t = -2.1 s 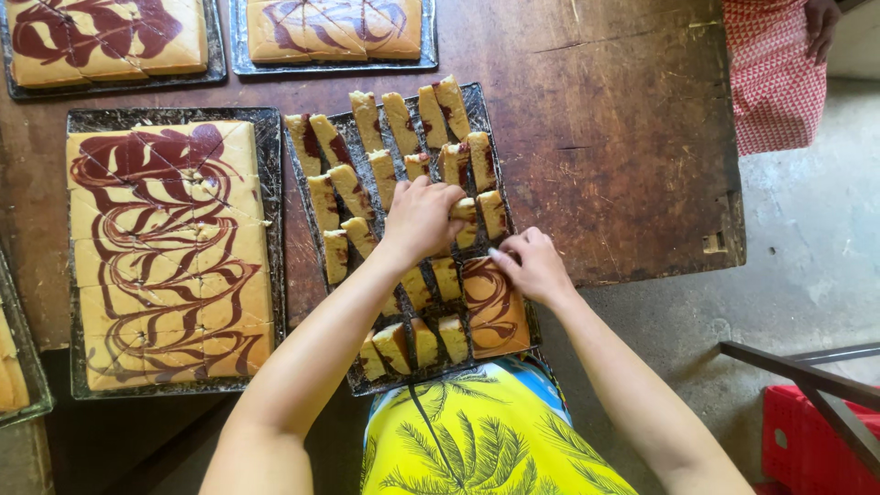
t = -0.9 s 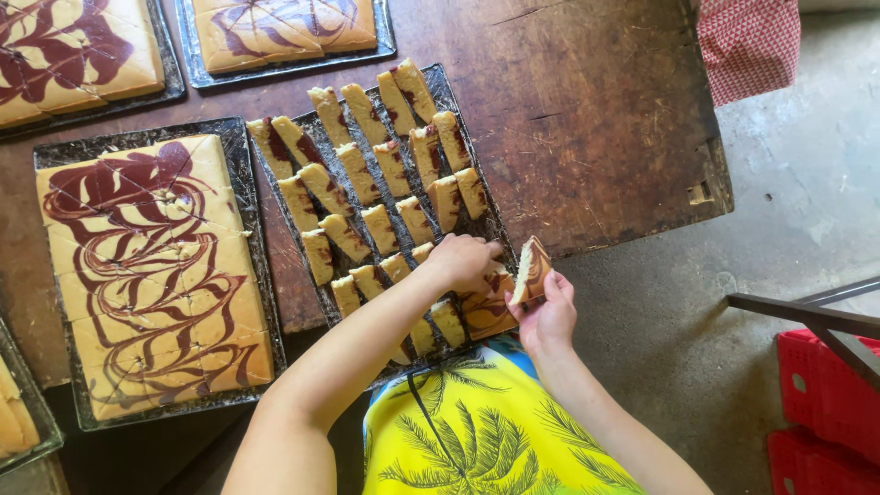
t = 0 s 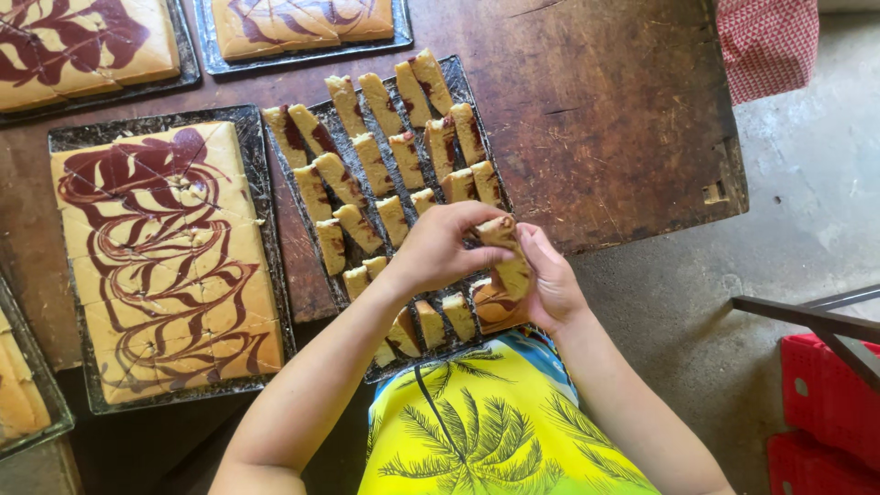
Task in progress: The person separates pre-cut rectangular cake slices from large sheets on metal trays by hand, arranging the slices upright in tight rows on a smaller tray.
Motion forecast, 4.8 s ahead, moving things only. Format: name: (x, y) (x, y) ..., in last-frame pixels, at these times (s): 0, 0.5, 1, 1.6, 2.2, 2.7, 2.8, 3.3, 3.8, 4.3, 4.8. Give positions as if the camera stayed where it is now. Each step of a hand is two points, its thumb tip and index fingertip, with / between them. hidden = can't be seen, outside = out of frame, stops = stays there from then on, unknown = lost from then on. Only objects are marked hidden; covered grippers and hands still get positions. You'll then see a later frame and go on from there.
dark metal tray of upright cake slices: (395, 217) (395, 217) (395, 217) (395, 217) (395, 217) (395, 217) (395, 217) (395, 217) (395, 217) (407, 219) (389, 236)
triangular marbled cake slice: (506, 256) (503, 227) stops
triangular marbled cake slice: (507, 302) (507, 302) (507, 302) (521, 284) (551, 264) (569, 257) (566, 264) (512, 281) (516, 275) (523, 287) (523, 287)
triangular marbled cake slice: (490, 315) (490, 315) (490, 315) (507, 309) (511, 301) (518, 297) (525, 289) (510, 288) (497, 288) stops
left hand: (514, 267)/(519, 223) (464, 244)/(463, 225) (463, 250)/(451, 205) (510, 291)/(501, 289) (530, 313)/(523, 314) (530, 273)/(523, 243) (536, 275)/(516, 251) (525, 298)/(516, 267) (490, 287)/(489, 272) (321, 244)/(316, 233) (317, 253)/(330, 250)
right hand: (529, 234)/(512, 227) (495, 246)/(511, 200) (517, 284)/(528, 285) (513, 279)/(529, 263) (573, 249)/(581, 244) (598, 238)/(586, 235) (589, 243)/(577, 240) (531, 265)/(525, 260) (515, 297)/(516, 256) (568, 314)/(563, 310) (527, 342)/(514, 335)

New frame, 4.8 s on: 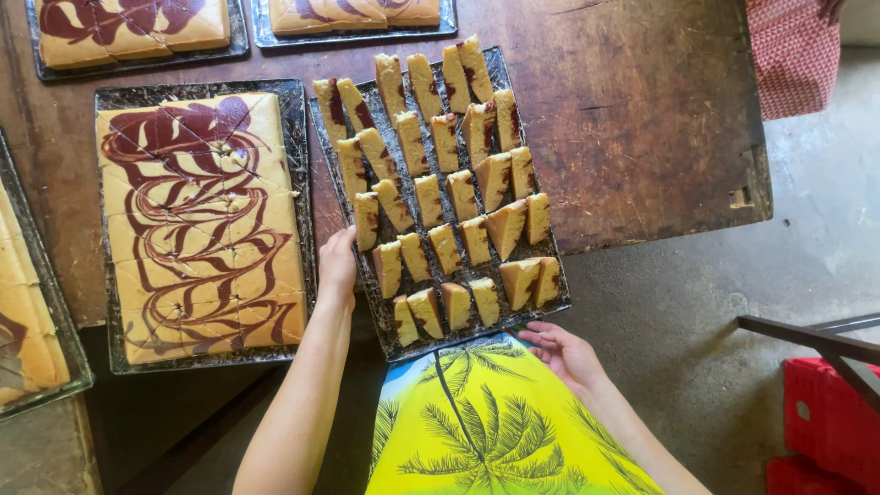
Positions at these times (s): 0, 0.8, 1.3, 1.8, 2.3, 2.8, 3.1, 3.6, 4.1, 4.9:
dark metal tray of upright cake slices: (437, 203) (532, 170) (569, 156) (568, 125) (572, 66) outside outside outside outside outside
left hand: (351, 227)/(361, 228) (454, 192)/(447, 191) (499, 178)/(478, 171) (469, 164)/(438, 145) (407, 172)/(393, 154) (408, 176)/(390, 159) (411, 175)/(389, 157) (414, 179)/(393, 160) (413, 179)/(392, 159) (103, 204)/(92, 214)
right hand: (544, 333)/(531, 326) (581, 317)/(577, 305) (616, 296)/(609, 288) (596, 266)/(595, 258) (596, 205)/(591, 200) (597, 108)/(590, 110) (599, 45)/(587, 51) outside/(567, 10) (508, 82)/(501, 73) (423, 287)/(419, 282)

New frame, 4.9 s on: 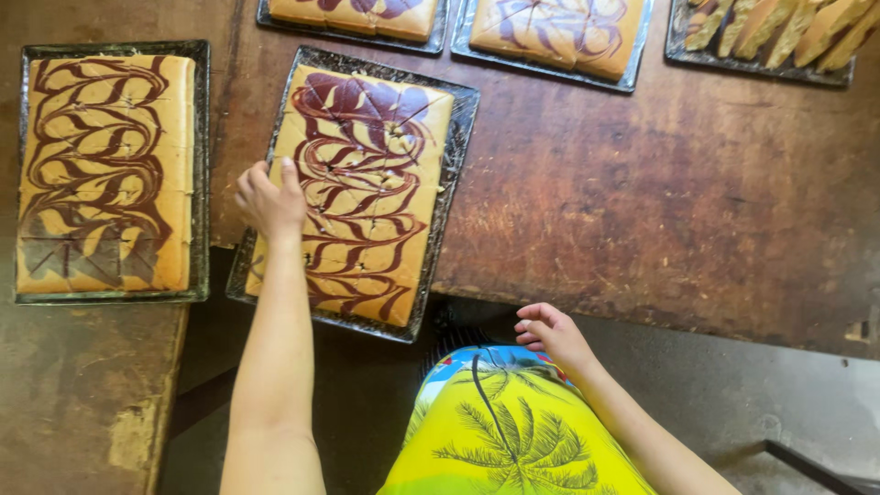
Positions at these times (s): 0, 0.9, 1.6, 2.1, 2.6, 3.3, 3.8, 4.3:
dark metal tray with marbled sheet cake: (353, 195) (440, 215) (570, 233) stops
triangular marbled cake slice: hidden hidden (501, 152) (486, 144) (494, 147) (485, 124) (502, 113) (499, 114)
triangular marbled cake slice: hidden hidden (523, 138) (509, 139) (521, 136) (525, 122) (525, 114) (525, 114)
left hand: (285, 160)/(265, 165) (355, 214)/(346, 221) (479, 246)/(455, 233) (486, 153)/(477, 147) (506, 158)/(478, 139) (491, 146)/(488, 132) (493, 143)/(487, 100) (492, 199)/(483, 186)
right hand: (527, 322)/(521, 315) (531, 345)/(534, 325) (671, 273)/(674, 257) (494, 129)/(494, 120) (512, 123)/(508, 115) (526, 108)/(526, 93) (537, 151)/(526, 141) (496, 195)/(506, 180)

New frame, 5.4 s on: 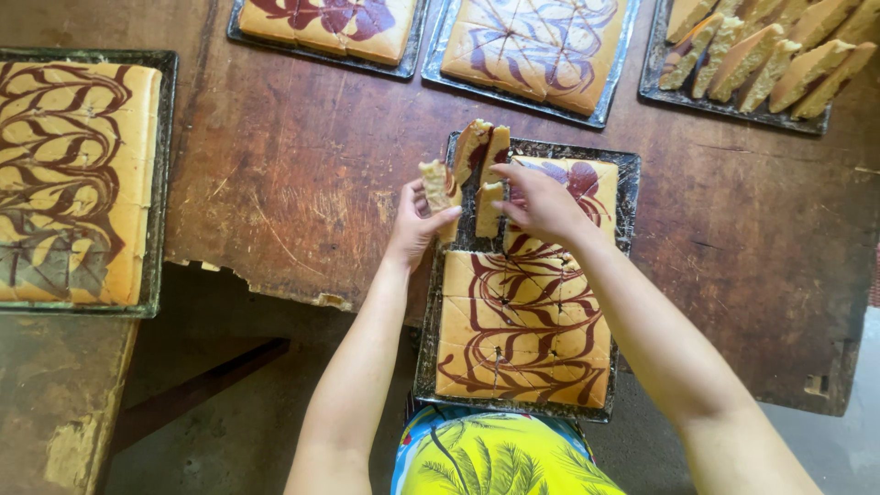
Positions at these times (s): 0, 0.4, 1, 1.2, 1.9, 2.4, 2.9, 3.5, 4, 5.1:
triangular marbled cake slice: (439, 195) (463, 200) (455, 195) stops
triangular marbled cake slice: (458, 282) (458, 282) (453, 268) (450, 263) (427, 276) (446, 249) (450, 243) stops
triangular marbled cake slice: (483, 267) (483, 267) (477, 260) (478, 253) (481, 254) (478, 244) stops
triangular marbled cake slice: (455, 330) (455, 330) (455, 330) (455, 330) (455, 330) (455, 330) (455, 330) (440, 312) (423, 304) (447, 293)
triangular marbled cake slice: (480, 313) (480, 313) (480, 313) (480, 313) (480, 313) (480, 313) (480, 313) (468, 302) (473, 302) (476, 295)
left hand: (454, 209)/(433, 184) (464, 221)/(455, 178) (447, 279)/(436, 258) (459, 276)/(440, 249) (416, 287)/(416, 282) (453, 264)/(445, 231) (418, 277)/(421, 253) (444, 319)/(429, 286) (425, 323)/(425, 297) (452, 252)/(453, 224)
right hand: (496, 213)/(492, 174) (516, 235)/(509, 227) (458, 271)/(455, 223) (462, 277)/(460, 247) (482, 252)/(473, 227) (507, 261)/(504, 231) (466, 286)/(461, 272) (472, 298)/(453, 282) (483, 300)/(473, 276) (542, 343)/(535, 327)

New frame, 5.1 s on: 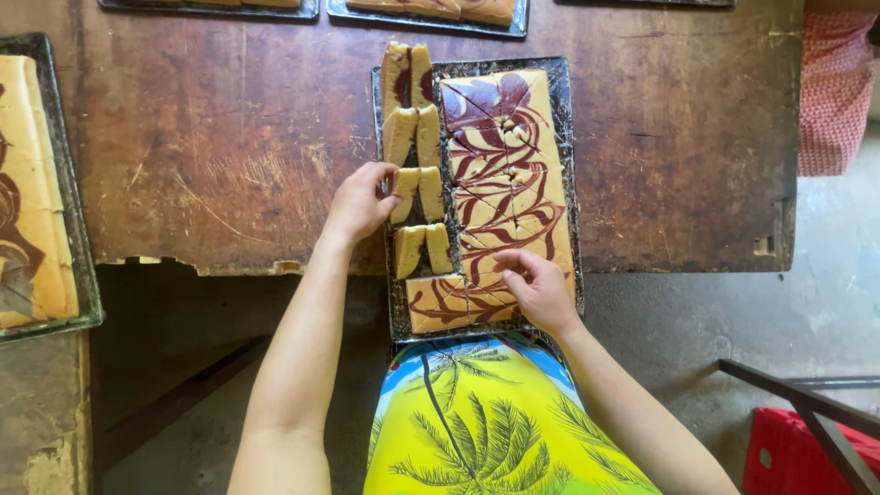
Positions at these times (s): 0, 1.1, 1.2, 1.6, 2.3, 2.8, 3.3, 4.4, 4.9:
triangular marbled cake slice: (426, 316) (426, 316) (406, 321) (412, 294) (411, 312) (412, 301) (402, 285) stops
triangular marbled cake slice: (448, 296) (414, 296) (412, 300) (447, 278) (448, 300) (438, 296) (426, 283) stops
triangular marbled cake slice: (458, 110) (458, 110) (458, 110) (458, 110) (458, 110) (458, 110) (458, 110) (446, 107) (441, 54)
triangular marbled cake slice: (478, 92) (478, 92) (478, 92) (478, 92) (478, 92) (478, 92) (478, 92) (472, 26) (488, 23)
left hand: (401, 198)/(396, 169) (417, 335)/(419, 335) (419, 332)/(414, 330) (425, 299)/(404, 299) (415, 301)/(416, 281) (416, 296)/(418, 267) (383, 245)/(371, 216) (459, 142)/(438, 111) (457, 48)/outside
right hand: (506, 272)/(497, 258) (407, 301)/(417, 281) (413, 303)/(424, 281) (458, 295)/(480, 283) (441, 314)/(440, 283) (434, 304)/(430, 268) (452, 139)/(459, 126) (471, 54)/(468, 36) (484, 69)/(481, 41)

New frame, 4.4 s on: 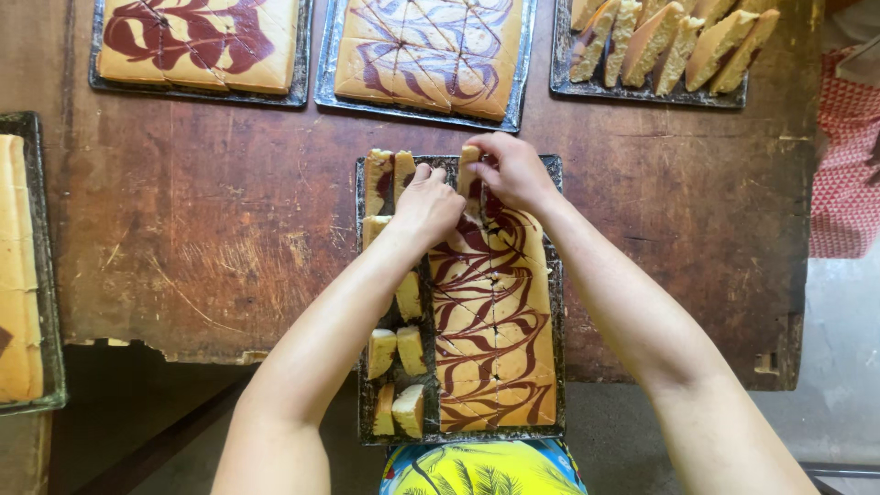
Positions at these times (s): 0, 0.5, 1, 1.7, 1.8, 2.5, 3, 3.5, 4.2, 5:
triangular marbled cake slice: (447, 206) (438, 178) (440, 167) (438, 201) (438, 199) (436, 183) stops
triangular marbled cake slice: (469, 170) (482, 193) (494, 202) stops
triangular marbled cake slice: (534, 197) (534, 197) (534, 197) (534, 197) (534, 195) (555, 208) (557, 169) (539, 190) (534, 197) (534, 197)
triangular marbled cake slice: hidden hidden (533, 251) (533, 251) (533, 251) (533, 251) (533, 251) (533, 251) (589, 243) (581, 282)
triangular marbled cake slice: hidden hidden (507, 261) (507, 261) (507, 261) (507, 261) (507, 261) (507, 261) (515, 258) (538, 263)
left hand: (458, 255)/(437, 219) (453, 193)/(436, 142) (458, 156)/(442, 143) (446, 174)/(474, 136) (484, 173)/(509, 147) (524, 199)/(533, 173) (509, 160)/(524, 140) (499, 166)/(521, 133) (545, 244)/(535, 240) (536, 286)/(546, 256)
right hand: (472, 169)/(470, 150) (486, 185)/(484, 155) (562, 212)/(566, 197) (535, 202)/(543, 195) (527, 199)/(542, 190) (536, 213)/(561, 197) (554, 189)/(564, 196) (533, 210)/(556, 214) (579, 245)/(597, 245) (605, 286)/(597, 276)

